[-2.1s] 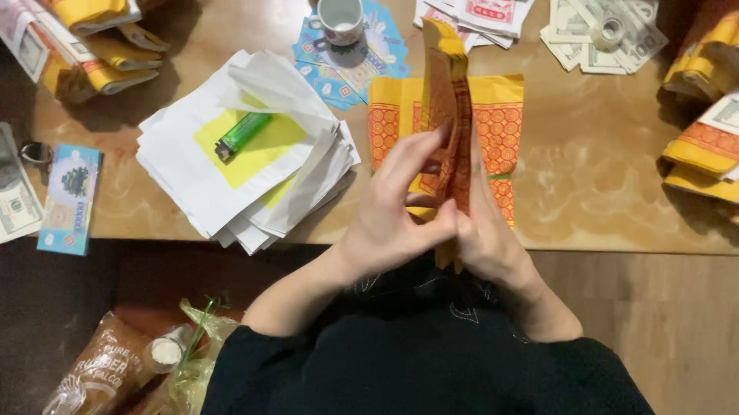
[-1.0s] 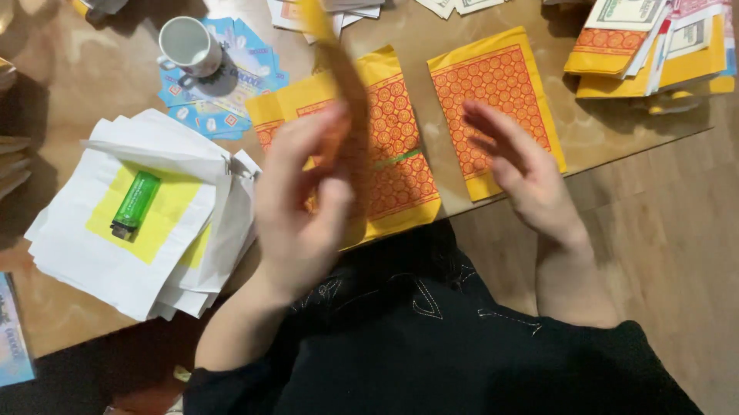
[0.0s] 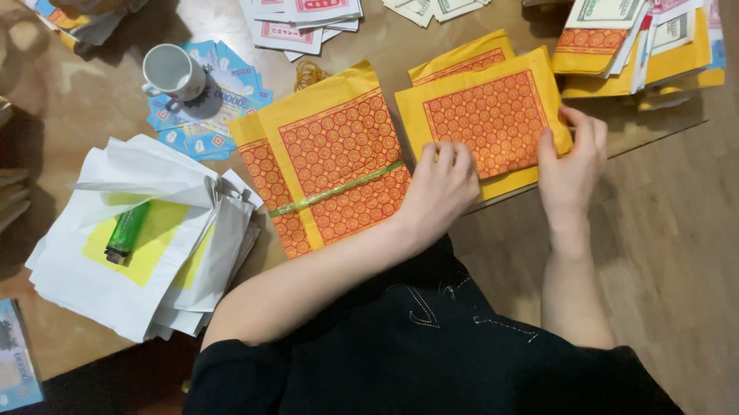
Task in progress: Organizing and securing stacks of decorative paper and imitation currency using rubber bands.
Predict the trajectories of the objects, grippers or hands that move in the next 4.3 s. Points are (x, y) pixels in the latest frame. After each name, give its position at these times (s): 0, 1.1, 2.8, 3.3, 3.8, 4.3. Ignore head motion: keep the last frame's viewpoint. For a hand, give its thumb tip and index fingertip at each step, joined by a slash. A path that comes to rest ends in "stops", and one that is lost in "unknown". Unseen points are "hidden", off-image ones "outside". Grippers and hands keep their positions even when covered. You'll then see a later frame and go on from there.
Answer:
small white ceramic lid: hidden hidden hidden (517, 50) (455, 105) (455, 105)
yellow and red joss paper sheaf: (341, 156) (341, 156) (341, 156) (341, 156) (341, 156) (326, 185)
left hand: (463, 177)/(460, 158) (448, 204)/(456, 171) unknown
right hand: (549, 131)/(564, 110) (477, 132)/(485, 102) (461, 141)/(464, 115) (472, 147)/(473, 123) (392, 202)/(382, 189) (399, 220)/(381, 196)

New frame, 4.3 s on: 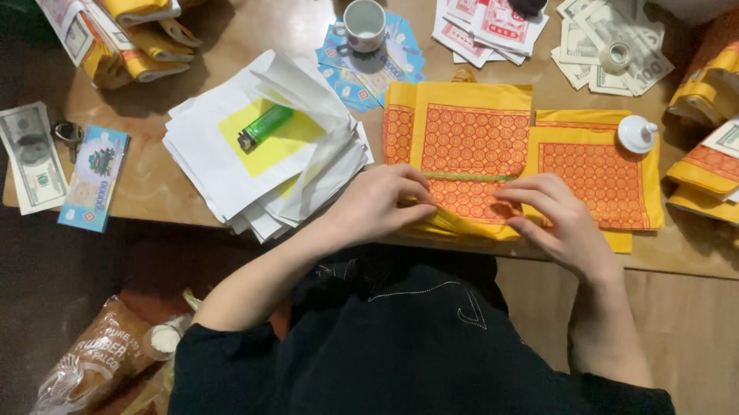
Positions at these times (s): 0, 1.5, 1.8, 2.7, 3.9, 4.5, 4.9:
yellow and red joss paper sheaf: (473, 161) (459, 162) (521, 111) (512, 142) stops
left hand: (430, 213)/(426, 206) (371, 92)/(371, 62) (527, 187)/(501, 92) (482, 160)/(479, 95) (484, 147)/(484, 87) (479, 147)/(484, 104) (476, 145)/(485, 103)
right hand: (506, 224)/(501, 196) (492, 186)/(500, 148) (494, 174)/(509, 121) (490, 180)/(483, 116) (488, 182)/(502, 113) (484, 183)/(499, 121) (486, 183)/(501, 120)

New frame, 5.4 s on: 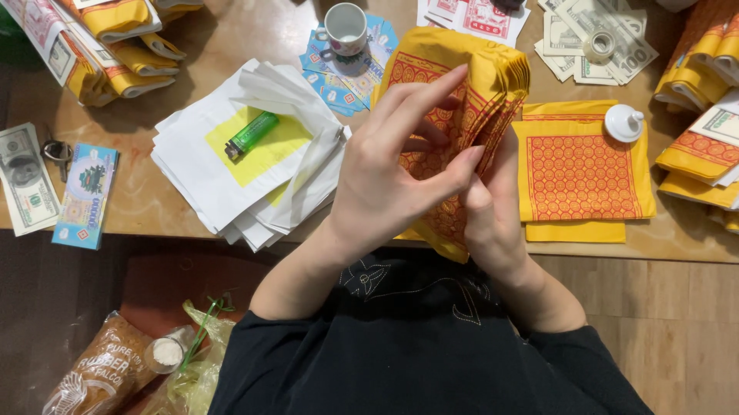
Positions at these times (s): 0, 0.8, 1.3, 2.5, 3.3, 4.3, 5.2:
small white ceramic lid: (624, 122) (624, 122) (624, 122) hidden (644, 121) (723, 253) (628, 136)
yellow and red joss paper sheaf: (499, 127) (492, 129) (483, 118) (591, 162) (570, 118) stops
yellow and red joss paper sheaf: (439, 104) (443, 102) (476, 68) (491, 117) (508, 135) (605, 172) (598, 182)
left hand: (474, 154)/(457, 74) (466, 161)/(461, 77) (447, 177)/(456, 89) (417, 88)/(423, 59) (435, 110)/(441, 78) (646, 223)/(665, 198) (491, 259)/(520, 227)
right hand: (472, 180)/(481, 106) (477, 174)/(491, 103) (433, 215)/(461, 155) (639, 148)/(655, 126) (640, 130)/(643, 116) (729, 266)/outside (648, 133)/(674, 115)

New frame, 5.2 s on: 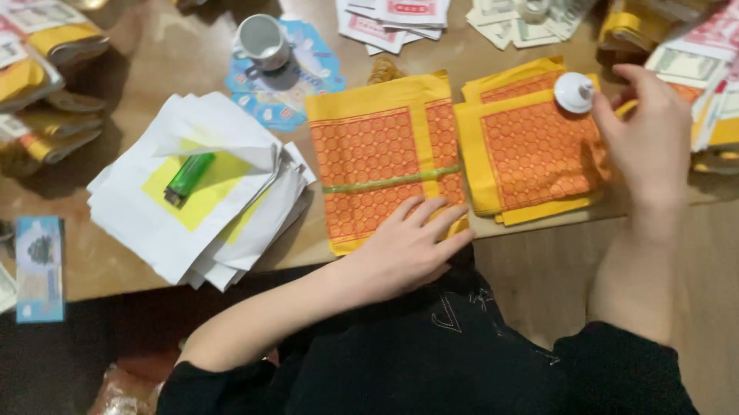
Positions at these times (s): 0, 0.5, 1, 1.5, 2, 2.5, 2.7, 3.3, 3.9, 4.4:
yellow and red joss paper sheaf: (372, 165) (362, 174) (365, 180) (432, 203) (377, 183) (393, 169) (396, 171) (405, 175) (402, 176) (400, 177)
yellow and red joss paper sheaf: hidden hidden hidden hidden (331, 147) (334, 154) (333, 157) (336, 161) stops
left hand: (449, 261)/(471, 225) (360, 244)/(361, 232) (352, 249)/(356, 241) (354, 278)/(351, 216) (382, 198)/(373, 148) (389, 217)/(362, 133) (388, 222)/(362, 134) (390, 231)/(366, 143) (396, 235)/(369, 142) (397, 233)/(370, 142)
right hand: (588, 99)/(611, 75) (435, 213)/(422, 194) (443, 225)/(422, 203) (489, 190)/(520, 151) (360, 256)/(379, 135) (398, 250)/(406, 121) (401, 252)/(407, 122) (410, 259)/(413, 130) (405, 256)/(412, 130) (403, 257)/(413, 131)

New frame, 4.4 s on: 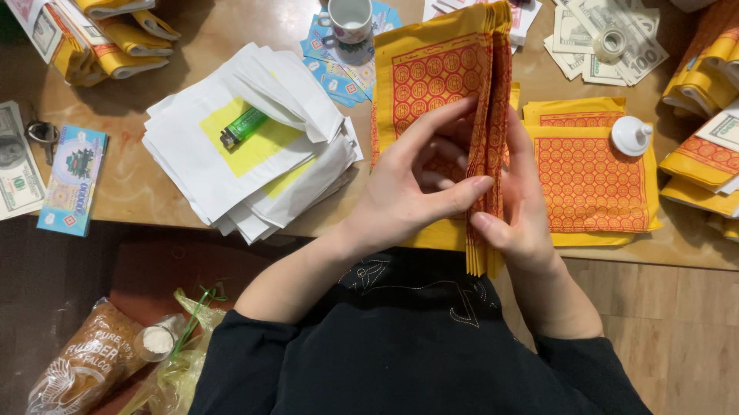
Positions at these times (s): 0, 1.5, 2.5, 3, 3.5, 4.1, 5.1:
small white ceramic lid: (630, 136) (630, 136) (630, 136) (630, 136) hidden hidden outside
yellow and red joss paper sheaf: (498, 138) (504, 140) (483, 141) (436, 107) (587, 175) (601, 239) (601, 239)
yellow and red joss paper sheaf: (435, 115) (441, 117) (442, 116) (440, 84) (441, 104) (465, 110) (624, 161)
left hand: (481, 190)/(473, 103) (477, 191)/(478, 106) (469, 177)/(462, 103) (451, 171)/(452, 107) (431, 136)/(427, 72) (447, 149)/(453, 88) (604, 213)/(620, 195)
right hand: (478, 217)/(508, 106) (486, 220)/(512, 107) (476, 199)/(485, 110) (462, 186)/(480, 117) (639, 189)/(660, 160) (673, 144)/(680, 129) outside

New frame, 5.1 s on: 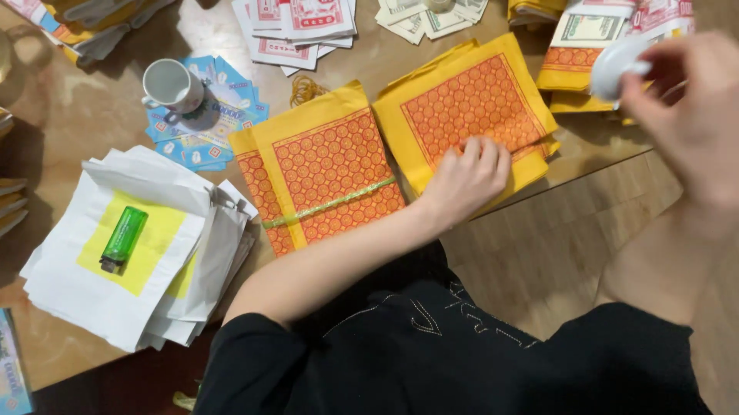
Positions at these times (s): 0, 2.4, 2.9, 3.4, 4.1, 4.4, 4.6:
small white ceramic lid: (619, 69) (471, 83) stops
yellow and red joss paper sheaf: (471, 115) (458, 131) stops
left hand: (486, 163)/(490, 141) (356, 273)/(351, 243) (344, 254)/(342, 238) (286, 253)/(266, 214) (293, 257)/(292, 235) (379, 260)/(377, 222) (374, 246)/(368, 225)

